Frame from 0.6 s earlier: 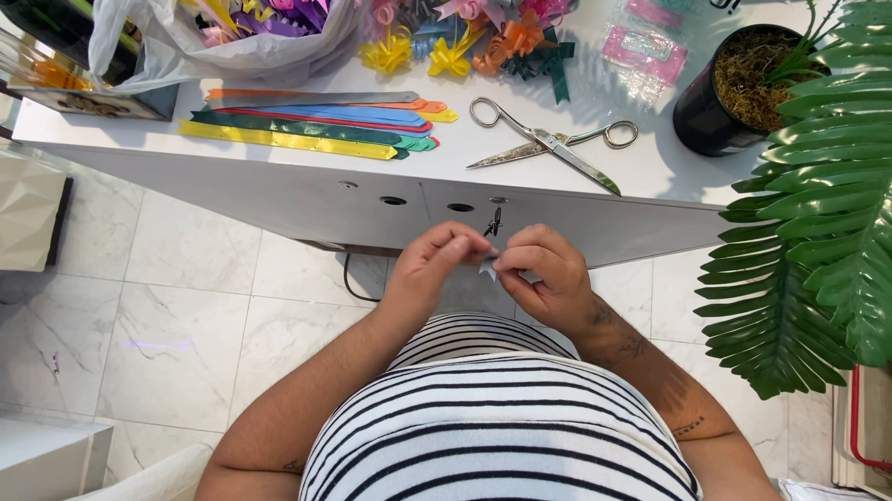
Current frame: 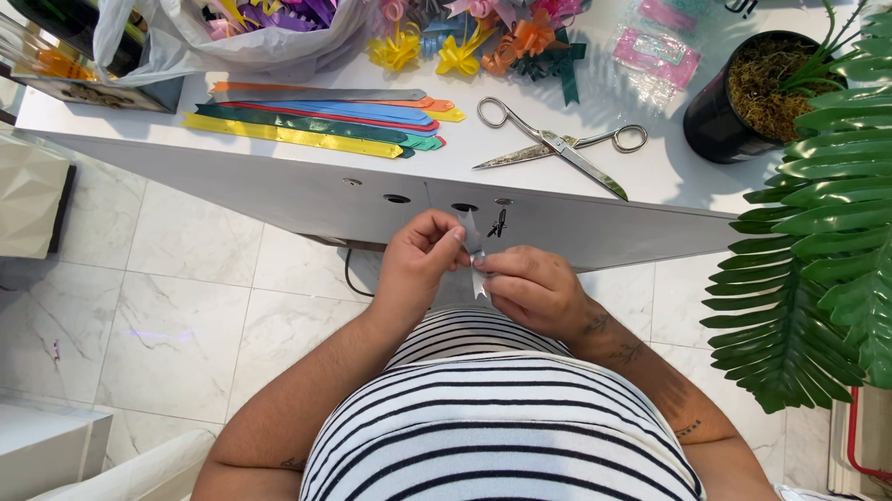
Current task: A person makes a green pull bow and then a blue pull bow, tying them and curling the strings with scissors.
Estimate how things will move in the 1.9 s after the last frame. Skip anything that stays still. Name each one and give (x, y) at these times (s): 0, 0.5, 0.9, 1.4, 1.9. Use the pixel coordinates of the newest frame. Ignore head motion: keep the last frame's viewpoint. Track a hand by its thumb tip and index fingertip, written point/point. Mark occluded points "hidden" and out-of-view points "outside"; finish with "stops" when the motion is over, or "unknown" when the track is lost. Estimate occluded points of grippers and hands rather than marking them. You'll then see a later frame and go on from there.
small gray ribbon: (475, 255) (477, 242) (476, 253) (440, 249) (348, 276)
left hand: (459, 231)/(463, 233) (466, 231)/(464, 231) (468, 245)/(456, 234) (437, 259)/(439, 242) (352, 261)/(351, 257)
right hand: (485, 286)/(481, 287) (495, 272)/(488, 262) (479, 251)/(475, 246) (442, 257)/(439, 251) (334, 253)/(335, 249)

